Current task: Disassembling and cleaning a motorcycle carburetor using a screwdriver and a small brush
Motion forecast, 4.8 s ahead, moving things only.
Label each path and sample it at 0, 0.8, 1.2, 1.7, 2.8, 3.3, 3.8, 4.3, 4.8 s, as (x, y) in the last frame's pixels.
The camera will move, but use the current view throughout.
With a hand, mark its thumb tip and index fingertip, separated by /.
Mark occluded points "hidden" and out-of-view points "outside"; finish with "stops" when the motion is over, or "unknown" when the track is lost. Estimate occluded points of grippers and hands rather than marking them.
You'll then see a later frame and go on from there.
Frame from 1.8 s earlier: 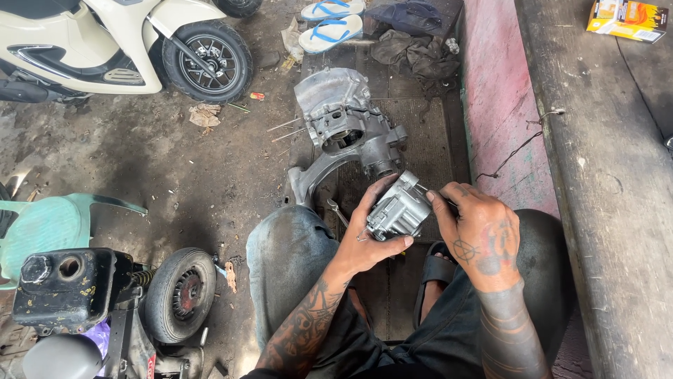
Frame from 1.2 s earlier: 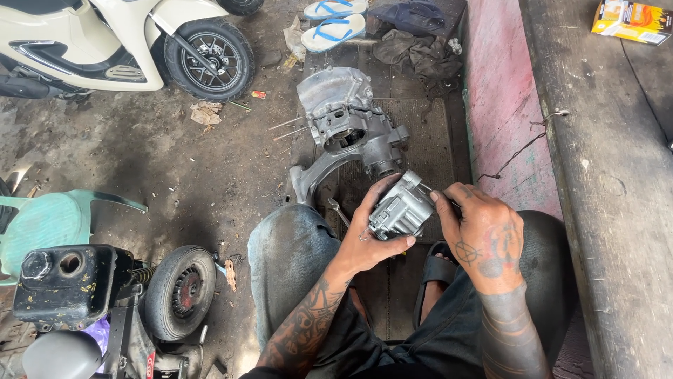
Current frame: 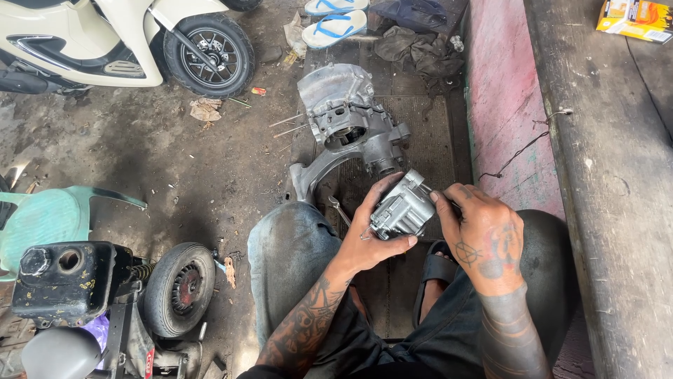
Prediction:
silver metal carburetor: (404, 207) (404, 208) (404, 209) (383, 207) (360, 186) (371, 189) stops
black-handled screwdriver: (448, 200) (449, 201) (448, 204) (534, 159) (424, 247) (434, 237) (412, 233) (410, 230) (412, 224)
left hand: (417, 243)/(403, 175) (417, 243)/(403, 175) (417, 245)/(402, 176) (356, 217)/(397, 179) (332, 204)/(358, 170) (352, 209)/(362, 162) (363, 211)/(366, 162) (361, 215)/(367, 163) (361, 219)/(363, 162)
right hand: (436, 192)/(445, 203) (436, 193)/(447, 203) (436, 196)/(444, 206) (537, 173)/(535, 164) (430, 264)/(398, 228) (444, 260)/(420, 218) (427, 253)/(417, 231) (422, 248)/(411, 229) (425, 243)/(414, 221)

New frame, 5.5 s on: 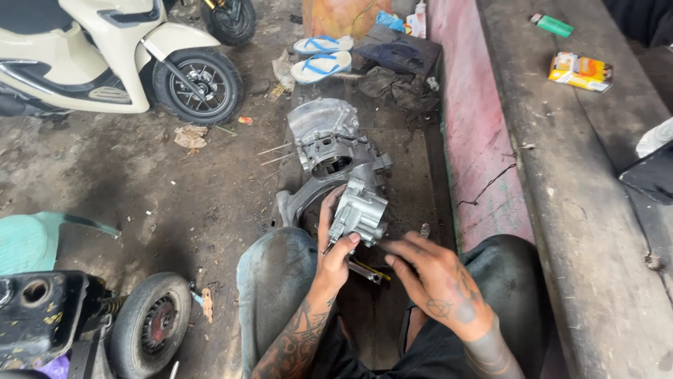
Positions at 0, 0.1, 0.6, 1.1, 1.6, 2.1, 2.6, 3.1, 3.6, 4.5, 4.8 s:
black-handled screwdriver: (385, 247) (389, 245) (388, 249) (394, 248) (399, 251) (400, 252) (404, 248) (408, 250) (404, 251) (401, 249) (400, 245)
right hand: (391, 263)/(383, 247) (395, 256)/(387, 239) (391, 261)/(384, 247) (395, 258)/(385, 241) (394, 258)/(386, 243) (394, 256)/(388, 242) (399, 253)/(391, 240) (400, 254)/(393, 241) (398, 247)/(385, 243) stops

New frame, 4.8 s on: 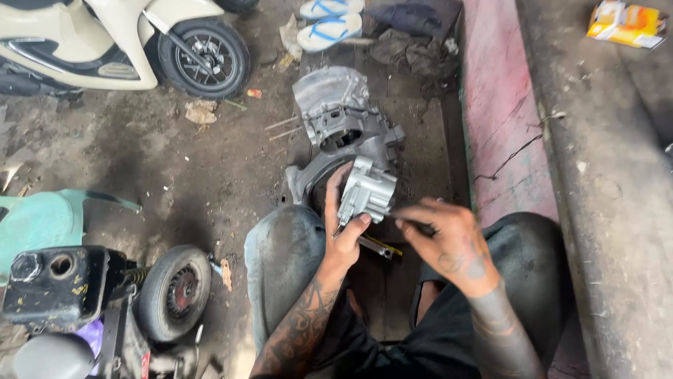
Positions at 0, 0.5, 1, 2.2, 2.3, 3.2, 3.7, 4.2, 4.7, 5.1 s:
silver metal carburetor: (367, 194) (351, 179) (373, 183) (378, 194) (378, 194) (378, 194) (380, 190) (382, 194) (376, 190) (379, 189)
black-handled screwdriver: (411, 222) (433, 211) (414, 223) (412, 214) (415, 212) (478, 196) (414, 209) (409, 213) (402, 201) (414, 207)
left hand: (369, 217)/(350, 163) (335, 205)/(333, 194) (359, 198)/(358, 158) (349, 174)/(374, 175) (348, 174)/(375, 176) (341, 178)/(377, 177) (356, 193)/(386, 190) (359, 183)/(384, 177) (347, 180)/(367, 175) (358, 185)/(368, 167)
right hand: (405, 227)/(395, 217) (435, 219)/(431, 200) (410, 221)/(401, 208) (406, 211)/(401, 207) (408, 210)/(405, 206) (479, 206)/(484, 190) (473, 233)/(467, 217) (421, 220)/(414, 207) (411, 208)/(404, 196) (408, 215)/(405, 204)

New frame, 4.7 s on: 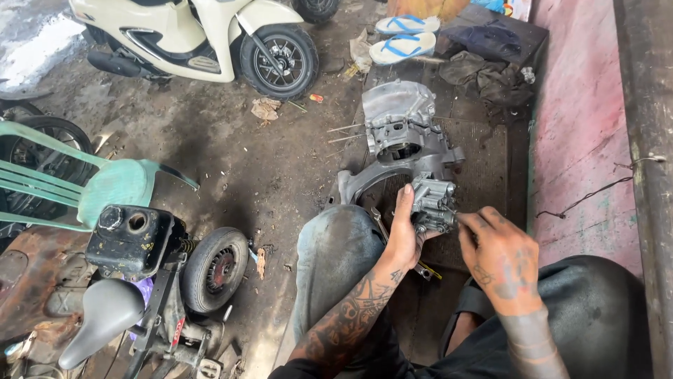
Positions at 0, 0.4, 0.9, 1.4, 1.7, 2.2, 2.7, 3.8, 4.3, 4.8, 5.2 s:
silver metal carburetor: (432, 204) (437, 204) (432, 200) (425, 193) (424, 193) (426, 197) (429, 200) (432, 199) (426, 204) (429, 205) (442, 209)
black-handled screwdriver: (462, 219) (472, 227) (473, 222) (470, 220) (464, 221) (467, 226) (458, 232) (461, 227) (514, 242) (505, 237) (486, 239)
left hand: (406, 190)/(425, 188) (418, 197)/(427, 180) (417, 201)/(419, 174) (414, 200)/(406, 166) (412, 201)/(406, 167) (414, 200)/(411, 170) (412, 200)/(416, 173) (419, 206)/(423, 172) (394, 194)/(415, 174) (393, 195)/(423, 188) (423, 216)/(429, 173)
right hand: (469, 227)/(464, 215) (465, 235)/(462, 223) (463, 227)/(463, 212) (461, 223)/(457, 216) (453, 223)/(448, 215) (458, 225)/(449, 219) (450, 237)/(444, 225) (451, 232)/(450, 222) (512, 252)/(511, 238) (502, 244)/(498, 230) (478, 236)/(474, 229)

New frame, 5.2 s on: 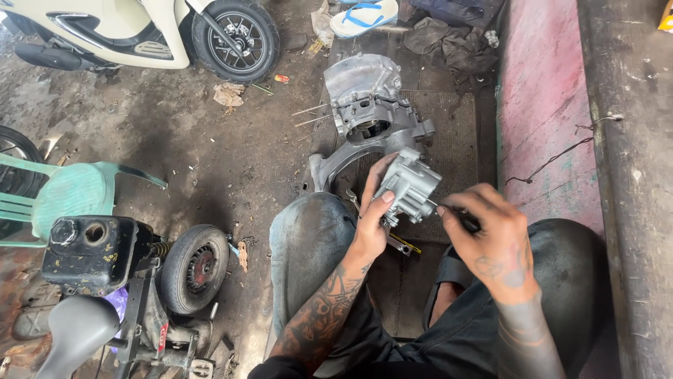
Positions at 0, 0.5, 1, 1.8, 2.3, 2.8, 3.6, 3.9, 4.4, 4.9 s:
silver metal carburetor: (409, 187) (416, 210) (398, 191) (390, 188) (397, 191) (390, 192) (384, 191) (410, 206) (380, 188) (415, 207)
black-handled screwdriver: (454, 213) (468, 217) (480, 220) (480, 224) (475, 224) (475, 219) (478, 218) (470, 218) (504, 201) (472, 214)
left hand: (390, 196)/(395, 150) (422, 238)/(406, 178) (391, 213)/(380, 156) (357, 185)/(397, 156) (381, 213)/(391, 159) (378, 216)/(382, 158) (350, 194)/(383, 150) (385, 218)/(411, 171) (346, 186)/(391, 156) (403, 227)/(411, 173)
right hand: (446, 211)/(442, 204) (442, 211)/(436, 207) (490, 234)/(469, 213) (479, 242)/(481, 223) (475, 240)/(475, 219) (476, 230)/(470, 208) (466, 233)/(475, 206) (457, 224)/(464, 202) (504, 214)/(509, 198) (469, 218)/(465, 201)

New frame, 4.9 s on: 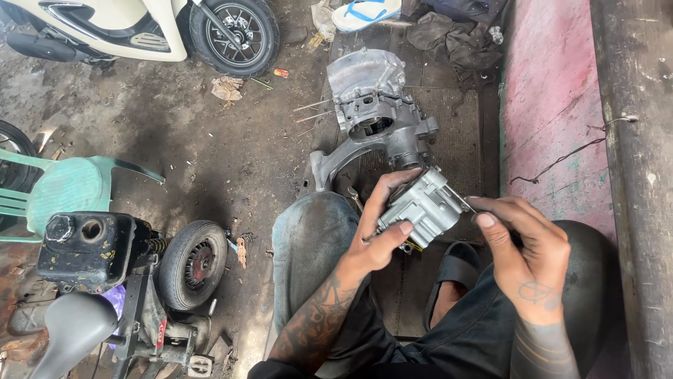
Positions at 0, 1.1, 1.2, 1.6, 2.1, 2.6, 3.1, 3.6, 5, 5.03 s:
silver metal carburetor: (423, 208) (418, 205) (422, 208) (409, 211) (412, 203) (381, 174) (381, 182) (372, 170) (417, 183) (416, 183)
black-handled screwdriver: (482, 216) (486, 213) (485, 217) (608, 262) (468, 234) (463, 219) (465, 224) (484, 189) (450, 223) (453, 222)
left hand: (410, 229)/(418, 172) (398, 225)/(413, 167) (402, 228)/(419, 172) (410, 238)/(401, 175) (421, 218)/(404, 182) (354, 182)/(363, 153) (350, 178)/(391, 154) (344, 169)/(381, 143) (401, 199)/(409, 158) (400, 199)/(408, 158)
right hand: (479, 220)/(474, 202) (483, 222)/(485, 204) (478, 225)/(478, 205) (619, 260)/(612, 261) (464, 244)/(463, 228) (458, 226)/(461, 212) (461, 231)/(462, 215) (485, 194)/(485, 181) (442, 229)/(442, 216) (446, 227)/(446, 214)

